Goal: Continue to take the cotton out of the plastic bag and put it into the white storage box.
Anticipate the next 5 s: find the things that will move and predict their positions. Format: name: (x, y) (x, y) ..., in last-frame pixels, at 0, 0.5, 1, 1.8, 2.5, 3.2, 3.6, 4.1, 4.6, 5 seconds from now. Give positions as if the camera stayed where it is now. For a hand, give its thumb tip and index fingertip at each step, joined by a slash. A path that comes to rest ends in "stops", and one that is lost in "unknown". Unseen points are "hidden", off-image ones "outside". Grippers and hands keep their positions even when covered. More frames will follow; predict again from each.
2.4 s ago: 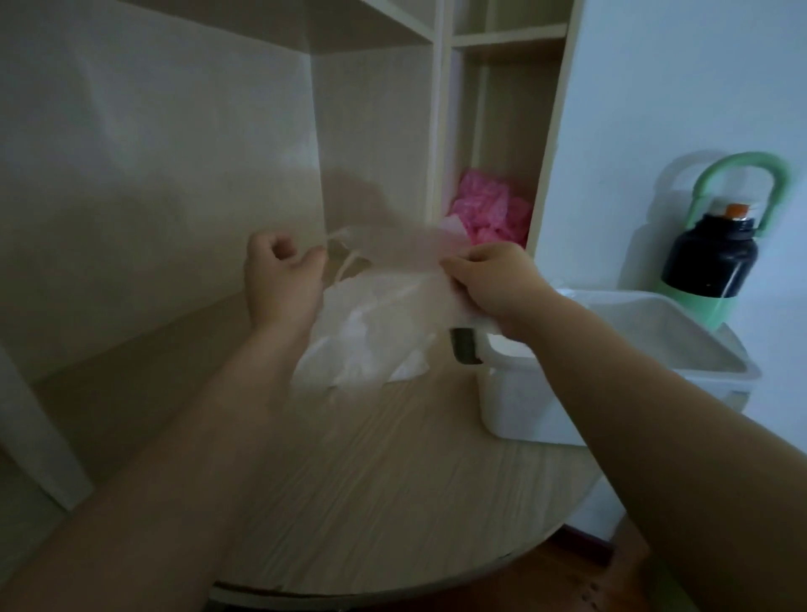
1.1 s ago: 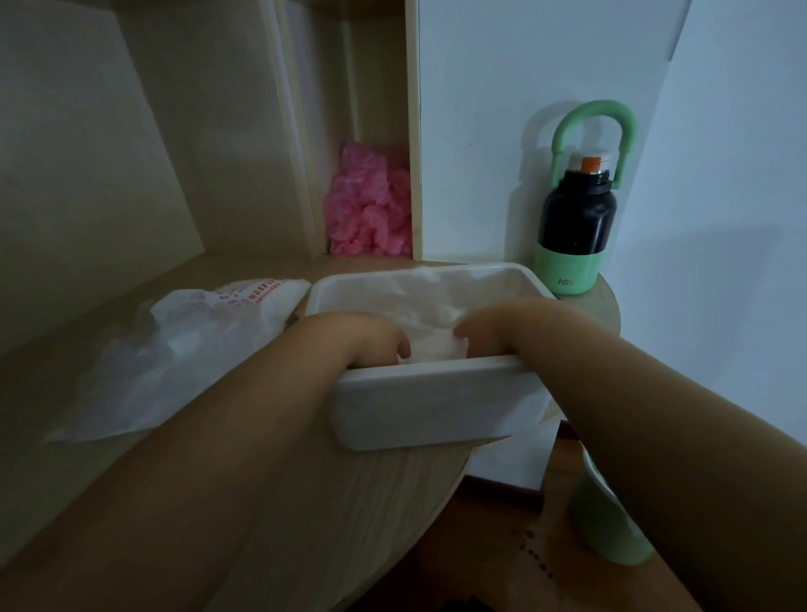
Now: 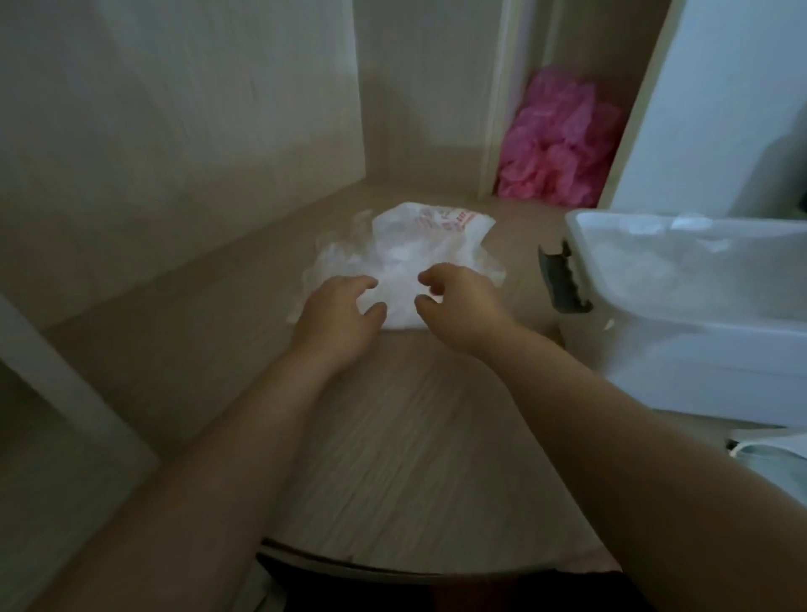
thin translucent plastic glove: hidden hidden hidden (367, 264) (408, 279) (667, 237) (757, 267) (674, 296) hidden hidden
left hand: (383, 299)/(374, 274) (386, 305)/(371, 291) (376, 307)/(382, 307) (292, 244)/(297, 242) (395, 207)/(333, 127) (602, 148)/(589, 99) (702, 297)/(686, 250) (619, 319)/(607, 321) (605, 221)/(592, 202) (392, 286)/(390, 269)
right hand: (414, 290)/(417, 266) (423, 311)/(437, 282) (411, 323)/(433, 281) (396, 317)/(428, 281) (440, 198)/(430, 190) (742, 204)/(758, 220) outside (725, 337)/(706, 312) (611, 230)/(613, 200) (405, 269)/(408, 247)

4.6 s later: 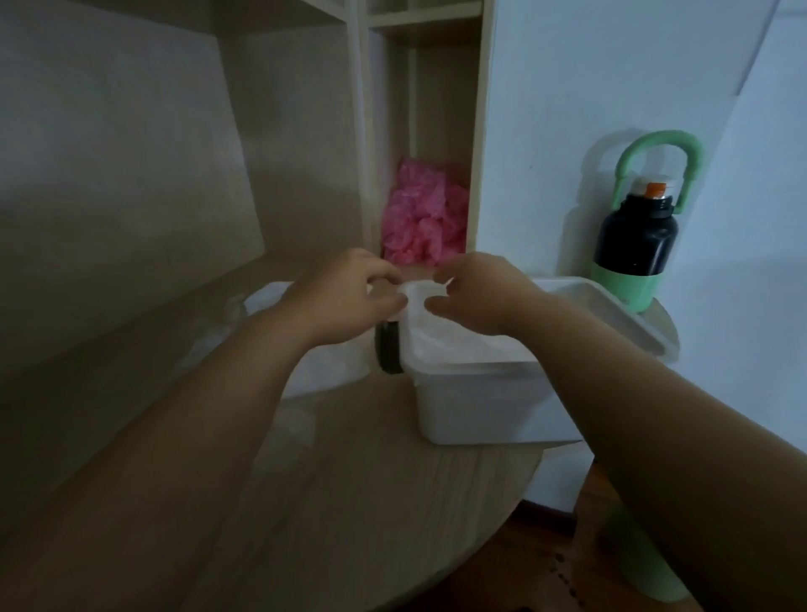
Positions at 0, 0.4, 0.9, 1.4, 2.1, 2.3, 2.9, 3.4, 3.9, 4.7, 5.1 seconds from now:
thin translucent plastic glove: hidden hidden (257, 366) (249, 354) (247, 346) (237, 336) (213, 355) (225, 338) (429, 281) (537, 319) (531, 316)
left hand: (409, 293)/(406, 277) (246, 364)/(249, 347) (248, 406)/(251, 415) (212, 359)/(241, 338) (213, 333)/(212, 331) (196, 320)/(195, 318) (203, 339)/(217, 330) (183, 332)/(78, 325) (407, 303)/(406, 264) (534, 325)/(527, 288) (527, 277)/(539, 263)
right hand: (420, 298)/(429, 272) (251, 348)/(260, 326) (307, 387)/(314, 366) (255, 361)/(266, 360) (277, 323)/(310, 288) (272, 309)/(309, 291) (238, 352)/(248, 341) (271, 293)/(267, 310) (461, 281)/(448, 253) (549, 284)/(544, 253) (568, 284)/(559, 254)

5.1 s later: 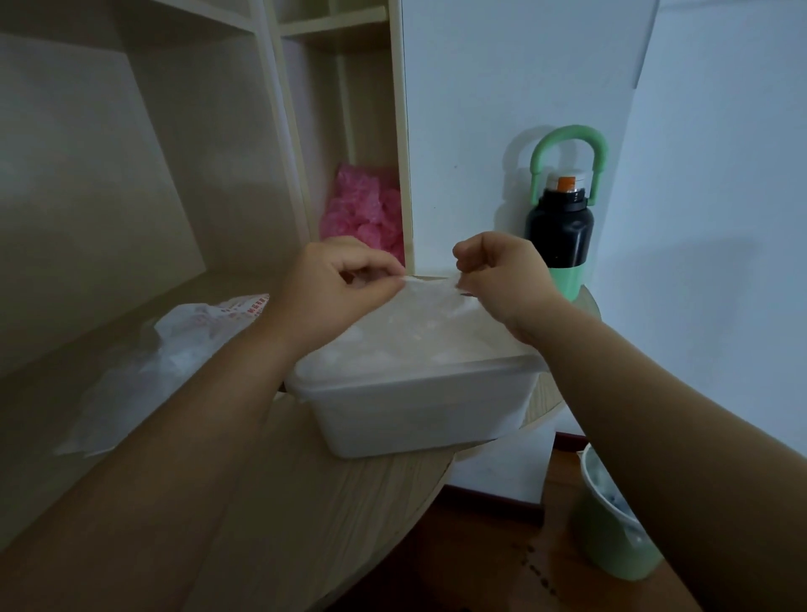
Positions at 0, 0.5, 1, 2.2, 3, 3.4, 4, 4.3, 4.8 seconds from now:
thin translucent plastic glove: (422, 322) (418, 335) (385, 267) (417, 348) hidden hidden hidden hidden hidden
thin translucent plastic glove: hidden hidden hidden hidden hidden hidden hidden (164, 377) (140, 375)
left hand: (406, 284)/(412, 269) (413, 300)/(420, 284) (355, 240)/(366, 214) (382, 368)/(405, 340) (244, 302)/(258, 285) (139, 401)/(146, 378) (181, 410)/(188, 409) (161, 414)/(172, 416) (82, 388)/(75, 395)
right hand: (465, 285)/(451, 257) (446, 287)/(425, 260) (432, 244)/(428, 208) (436, 369)/(418, 322) (266, 291)/(259, 282) (199, 380)/(200, 359) (212, 409)/(227, 384) (207, 413)/(221, 377) (189, 419)/(227, 362)

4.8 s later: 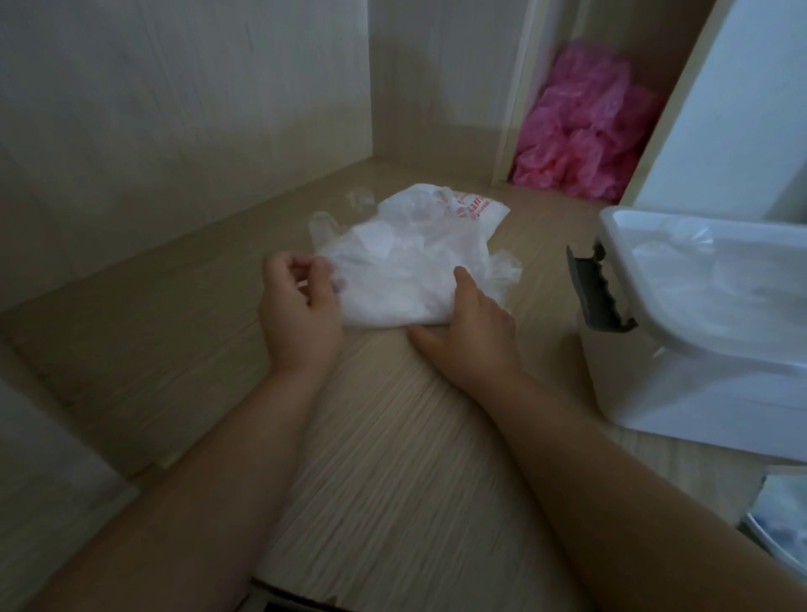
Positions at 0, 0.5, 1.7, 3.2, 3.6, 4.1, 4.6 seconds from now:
thin translucent plastic glove: (385, 259) (379, 270) (544, 117) (781, 312) hidden hidden hidden
left hand: (320, 257)/(316, 264) (331, 255)/(333, 261) (469, 118)/(442, 134) (793, 288)/(753, 261) (563, 192)/(560, 176) (393, 307)/(378, 274) (384, 305)/(384, 307)
right hand: (409, 320)/(448, 266) (391, 272)/(401, 271) (696, 130)/(682, 140) (797, 312)/(785, 257) (589, 210)/(577, 178) (435, 312)/(440, 281) (420, 322)/(454, 264)

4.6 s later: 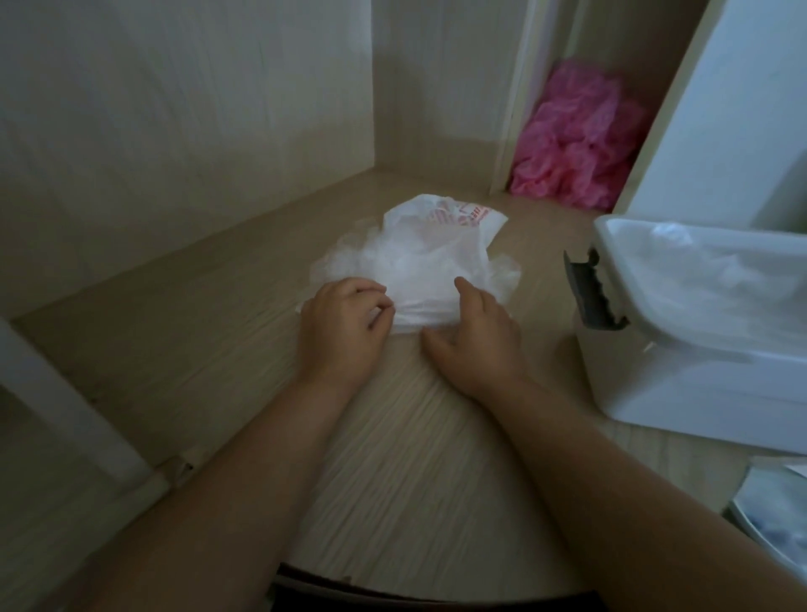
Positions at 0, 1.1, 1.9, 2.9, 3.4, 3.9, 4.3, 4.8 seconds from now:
thin translucent plastic glove: (410, 275) (386, 230) (448, 263) (780, 268) (737, 292) (702, 320) hidden hidden
left hand: (390, 307)/(389, 310) (300, 215)/(307, 240) (407, 189)/(409, 205) (769, 240)/(749, 199) (716, 331)/(685, 310) (660, 340)/(645, 342) (727, 241)/(714, 200) (438, 345)/(423, 257)
right hand: (424, 324)/(456, 269) (449, 303)/(467, 274) (473, 182)/(493, 184) outside (749, 336)/(751, 301) (759, 345)/(727, 333) (729, 236)/(718, 217) (447, 272)/(441, 231)

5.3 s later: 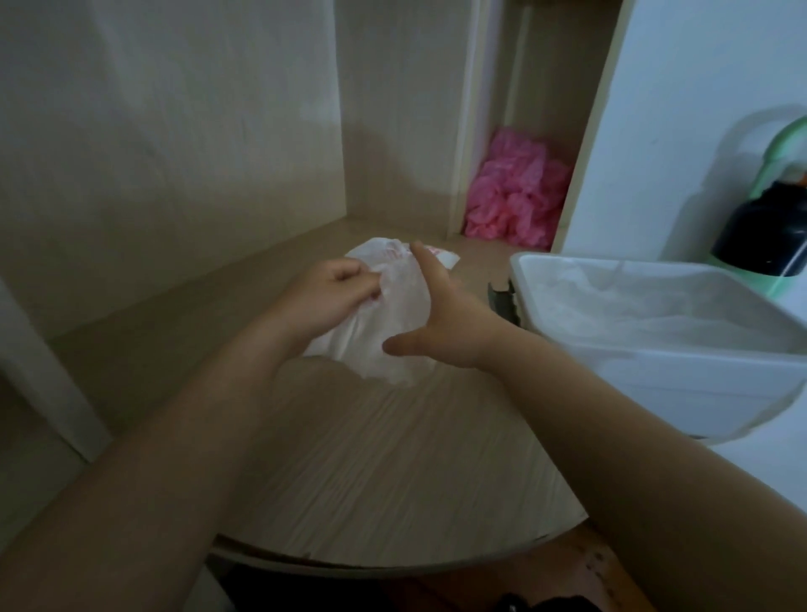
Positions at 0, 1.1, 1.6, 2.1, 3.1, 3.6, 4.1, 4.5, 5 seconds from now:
thin translucent plastic glove: (388, 315) (399, 266) (466, 215) (676, 288) (612, 320) hidden hidden hidden hidden
left hand: (388, 275)/(375, 297) (384, 215)/(391, 224) (406, 200)/(369, 159) (617, 310)/(604, 281) (584, 322)/(595, 297) (385, 249)/(391, 232) (365, 327)/(354, 311) (361, 335)/(360, 332) (364, 336)/(360, 338)
right hand: (381, 339)/(413, 238) (416, 247)/(417, 243) (544, 191)/(531, 195) (733, 288)/(758, 302) (636, 316)/(637, 293) (443, 238)/(429, 225) (407, 332)/(415, 312) (390, 341)/(402, 320) (376, 349)/(403, 306)

